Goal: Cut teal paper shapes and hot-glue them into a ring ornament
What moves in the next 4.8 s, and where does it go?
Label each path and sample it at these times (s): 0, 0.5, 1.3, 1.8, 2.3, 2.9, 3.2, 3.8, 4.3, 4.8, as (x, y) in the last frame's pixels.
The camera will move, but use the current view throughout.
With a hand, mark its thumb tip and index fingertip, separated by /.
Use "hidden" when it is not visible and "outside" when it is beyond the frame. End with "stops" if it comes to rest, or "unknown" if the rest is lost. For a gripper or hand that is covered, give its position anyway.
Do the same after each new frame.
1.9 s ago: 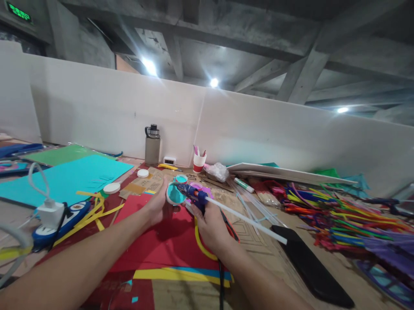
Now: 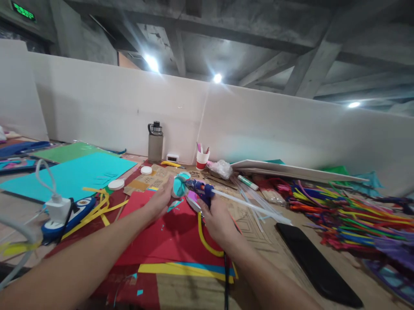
blue hot glue gun: (202, 190) (216, 194) (233, 198) stops
white ring with teal paper insert: (180, 184) (177, 183) (177, 186) (190, 191) (193, 187) (189, 184) (182, 180) (191, 193) (160, 176) (156, 190)
left hand: (174, 175)/(182, 184) (172, 173)/(181, 179) (175, 178)/(182, 178) (185, 184)/(191, 186) (187, 186)/(193, 187) (184, 183)/(189, 184) (174, 179)/(180, 180) (187, 186)/(192, 188) (159, 167)/(159, 173) (165, 179)/(162, 182)

